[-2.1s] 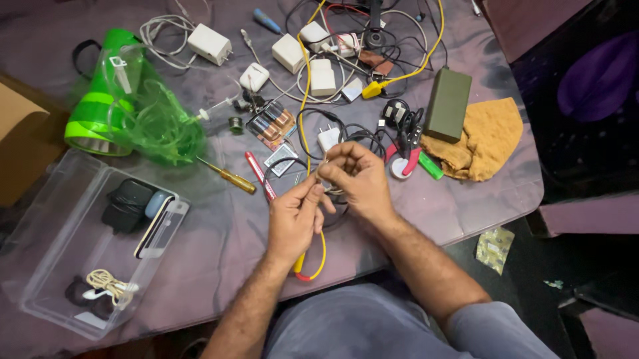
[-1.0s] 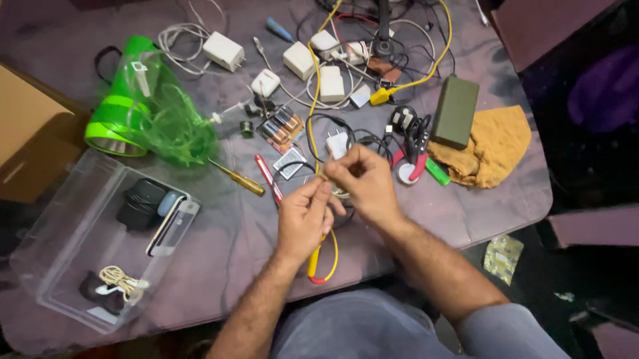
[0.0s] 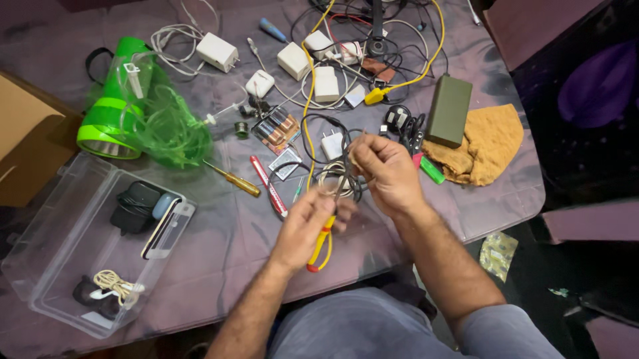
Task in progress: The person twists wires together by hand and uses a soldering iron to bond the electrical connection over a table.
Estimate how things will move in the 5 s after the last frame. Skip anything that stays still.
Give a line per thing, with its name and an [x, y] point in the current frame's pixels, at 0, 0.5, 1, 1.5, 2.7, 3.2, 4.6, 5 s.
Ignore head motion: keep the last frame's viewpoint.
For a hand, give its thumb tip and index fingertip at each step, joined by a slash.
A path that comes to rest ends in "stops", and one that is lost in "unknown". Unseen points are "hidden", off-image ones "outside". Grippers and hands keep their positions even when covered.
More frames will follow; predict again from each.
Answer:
yellow soldering iron: [332, 215] [321, 201] [321, 203] [332, 216] [328, 224] [325, 219] [321, 224] [328, 230]
small piece of sandpaper: [352, 149] [329, 182] [329, 184] [362, 163] [353, 169] [347, 165] stops
left hand: [327, 200]/[338, 184] [332, 204]/[339, 198] [326, 206]/[338, 208] [343, 222]/[342, 212] [338, 226]/[326, 219] [334, 221]/[321, 214] [334, 222]/[323, 218] [325, 217]/[335, 228]
right hand: [353, 148]/[351, 156] [336, 175]/[347, 179] [337, 180]/[343, 179] [367, 170]/[366, 155] [354, 169]/[360, 172] [349, 165]/[357, 172] [357, 159]/[351, 164] [354, 158]/[349, 162]

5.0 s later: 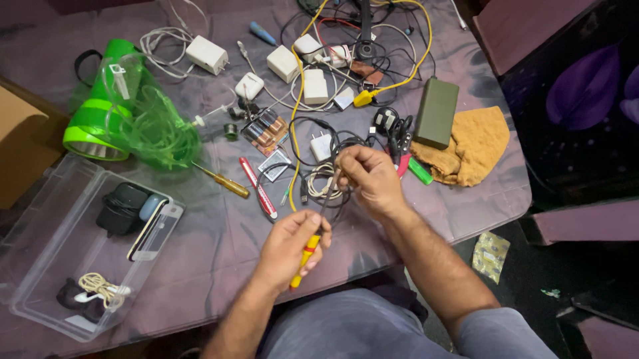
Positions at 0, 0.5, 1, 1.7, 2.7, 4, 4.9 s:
yellow soldering iron: [318, 230] [306, 222] [308, 223] [309, 220] [307, 223] [305, 209] [301, 207]
small piece of sandpaper: [339, 162] [332, 182] [333, 172] [352, 164] [330, 182] [343, 165] [341, 184]
left hand: [315, 217]/[325, 228] [318, 214]/[312, 215] [319, 216]/[313, 219] [317, 221]/[317, 219] [317, 221]/[313, 225] [314, 216]/[307, 204] [310, 208]/[307, 203]
right hand: [345, 158]/[339, 162] [341, 170]/[348, 172] [339, 163]/[355, 167] [358, 166]/[362, 162] [335, 181]/[347, 182] [343, 168]/[355, 174] [351, 185]/[350, 173]

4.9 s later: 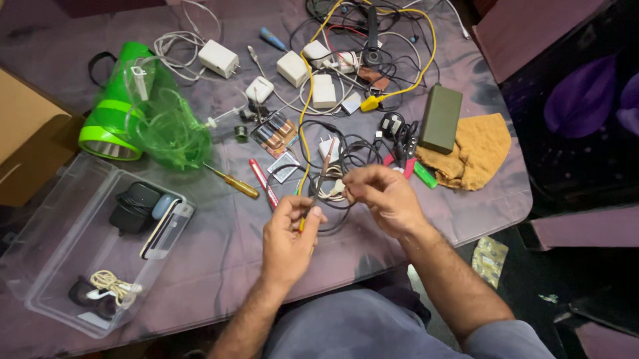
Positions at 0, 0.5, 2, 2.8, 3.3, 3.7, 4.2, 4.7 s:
yellow soldering iron: [309, 210] [305, 215] [313, 220] [317, 216] [310, 219] stops
small piece of sandpaper: [347, 187] [338, 209] [325, 179] [336, 146] [327, 173] [319, 170] [316, 177] [321, 166]
left hand: [318, 211]/[315, 207] [325, 211]/[320, 204] [318, 217]/[333, 230] [322, 216]/[327, 238] [323, 217]/[318, 216] [318, 218]/[323, 230] stops
right hand: [357, 188]/[356, 177] [343, 213]/[341, 215] [332, 180]/[335, 162] [341, 151]/[345, 155] [331, 171]/[327, 172] [326, 169]/[320, 172] [323, 171]/[320, 178] [324, 161]/[317, 174]

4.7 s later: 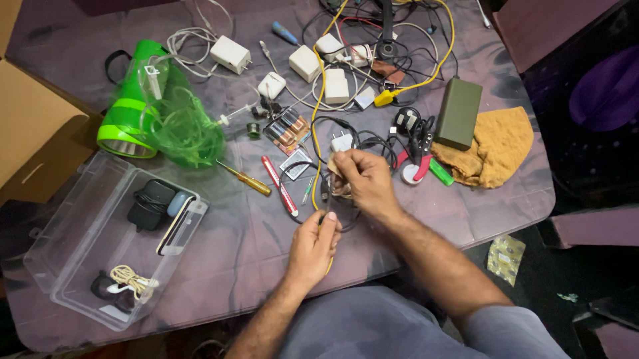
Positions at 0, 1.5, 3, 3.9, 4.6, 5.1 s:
yellow soldering iron: [324, 219] [321, 219] [320, 212] [318, 215] [314, 213] [306, 210]
left hand: [333, 215]/[339, 230] [320, 210]/[326, 232] [322, 210]/[332, 218] [328, 218]/[318, 216] [320, 220]/[309, 215] [309, 219]/[305, 215]
right hand: [337, 157]/[331, 169] [333, 166]/[327, 171] [335, 156]/[325, 164] [344, 162]/[351, 168] [339, 166]/[354, 175] [338, 158]/[352, 169]

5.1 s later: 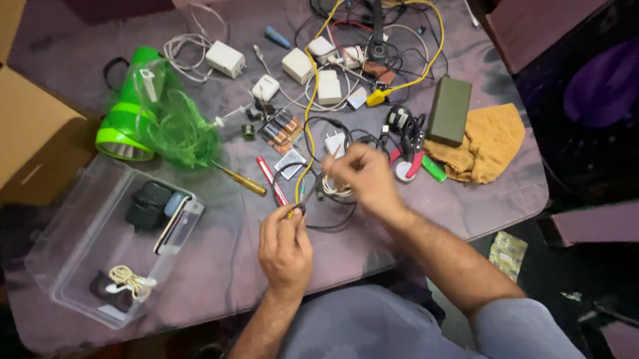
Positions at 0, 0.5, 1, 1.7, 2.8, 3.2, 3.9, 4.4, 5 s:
yellow soldering iron: [299, 209] [295, 210] [295, 213] [292, 209] [289, 208] [285, 209] [290, 206] stops
small piece of sandpaper: [326, 165] [322, 172] [324, 171] [324, 156] [321, 159] [319, 159] [316, 164] [321, 153] [313, 162]
left hand: [302, 218]/[298, 214] [294, 214]/[293, 221] [289, 215]/[291, 207] [289, 211]/[290, 211] [287, 213]/[286, 208] [285, 207]/[284, 213] [288, 214]/[285, 203] [295, 212]/[284, 197] [289, 213]/[285, 195]
right hand: [330, 158]/[344, 168] [327, 163]/[339, 177] [326, 166]/[337, 177] [325, 161]/[338, 172] [322, 158]/[336, 168] [318, 161]/[334, 171] [322, 157]/[334, 167] [325, 146]/[332, 156] [317, 157]/[325, 165]

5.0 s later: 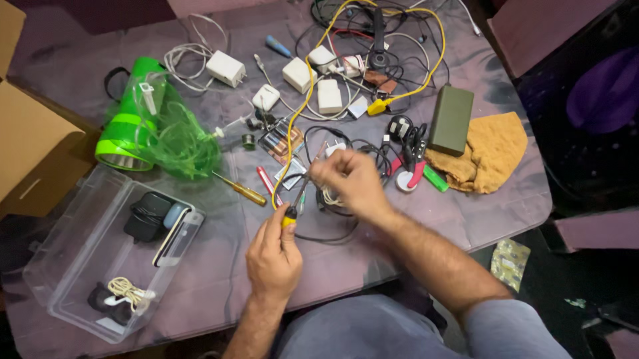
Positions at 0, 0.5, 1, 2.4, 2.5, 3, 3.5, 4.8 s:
small piece of sandpaper: [313, 171] [310, 176] [312, 169] [309, 173] [313, 159] [312, 154] [309, 165] [299, 163]
left hand: [290, 221]/[285, 203] [286, 219]/[289, 204] [283, 220]/[291, 210] [281, 214]/[304, 222] [280, 216]/[303, 222] [285, 222]/[301, 224] [284, 221]/[299, 227] [285, 216]/[299, 220]
right hand: [317, 165]/[325, 173] [315, 170]/[324, 177] [316, 164]/[326, 172] [314, 164]/[324, 172] [314, 166]/[327, 174] [312, 161]/[324, 170] [308, 170]/[323, 177] [302, 160]/[308, 174]

